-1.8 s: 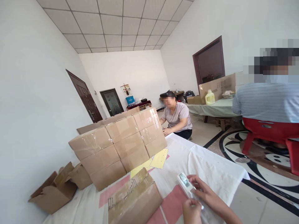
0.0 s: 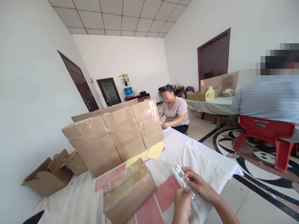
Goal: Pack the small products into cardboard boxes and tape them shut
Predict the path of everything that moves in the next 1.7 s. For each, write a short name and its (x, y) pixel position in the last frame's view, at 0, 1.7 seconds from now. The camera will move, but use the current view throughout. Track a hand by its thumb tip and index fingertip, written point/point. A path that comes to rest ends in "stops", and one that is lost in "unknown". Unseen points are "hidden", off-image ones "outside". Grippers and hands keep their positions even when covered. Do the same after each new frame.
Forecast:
right hand: (185, 180)/(185, 182) (189, 189)/(193, 195)

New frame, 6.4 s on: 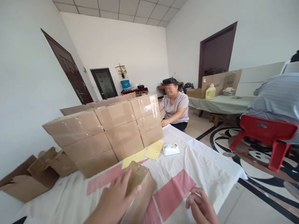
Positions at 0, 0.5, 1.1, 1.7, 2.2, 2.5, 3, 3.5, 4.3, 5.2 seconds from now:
small taped cardboard box: (135, 193) (129, 206) (129, 195) (130, 202) (128, 203) (128, 200) (127, 205) (125, 198) stops
strip of clear tape: (192, 195) (142, 220) (137, 205) (137, 211) outside outside outside hidden hidden hidden
left hand: (135, 183)/(132, 169) (125, 214)/(134, 195) (127, 216)/(137, 183) (126, 206)/(134, 190) outside/(140, 213) outside outside outside (118, 217)/(119, 189) (120, 212)/(124, 187)
right hand: (192, 194)/(190, 191) outside/(146, 212) (141, 213)/(144, 202) (141, 216)/(142, 205) outside/(139, 204) outside/(128, 219) (155, 220)/(151, 214) (138, 203)/(132, 186) stops

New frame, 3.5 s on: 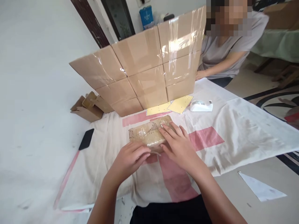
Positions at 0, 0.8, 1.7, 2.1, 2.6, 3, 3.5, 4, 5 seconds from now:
left hand: (147, 153)/(149, 154) (148, 147)/(147, 128) (150, 144)/(151, 128) (151, 137)/(148, 129) (150, 140)/(148, 128) (150, 140)/(149, 131) (148, 142)/(152, 140) (145, 140)/(149, 135) (141, 135)/(141, 139)

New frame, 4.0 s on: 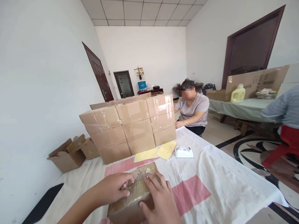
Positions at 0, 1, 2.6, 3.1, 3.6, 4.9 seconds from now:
small taped cardboard box: (134, 195) (135, 190) (134, 208) (166, 159) (184, 132) hidden
open cardboard box with flaps: (67, 156) (67, 156) (67, 156) (67, 156) (67, 156) (66, 150)
left hand: (127, 194)/(132, 187) (124, 186)/(123, 192) (123, 198)/(123, 179) unknown
right hand: (145, 203)/(143, 180) (144, 197)/(143, 179) (155, 217)/(152, 167) unknown

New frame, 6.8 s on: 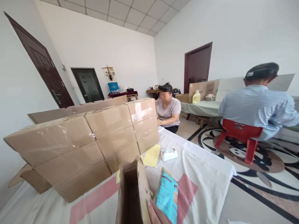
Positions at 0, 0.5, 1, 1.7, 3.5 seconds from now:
open cardboard box with flaps: hidden (126, 213) (131, 213) (140, 212) (152, 215)
blue product packet: (167, 196) (158, 219) (162, 223) (201, 141) (151, 204)

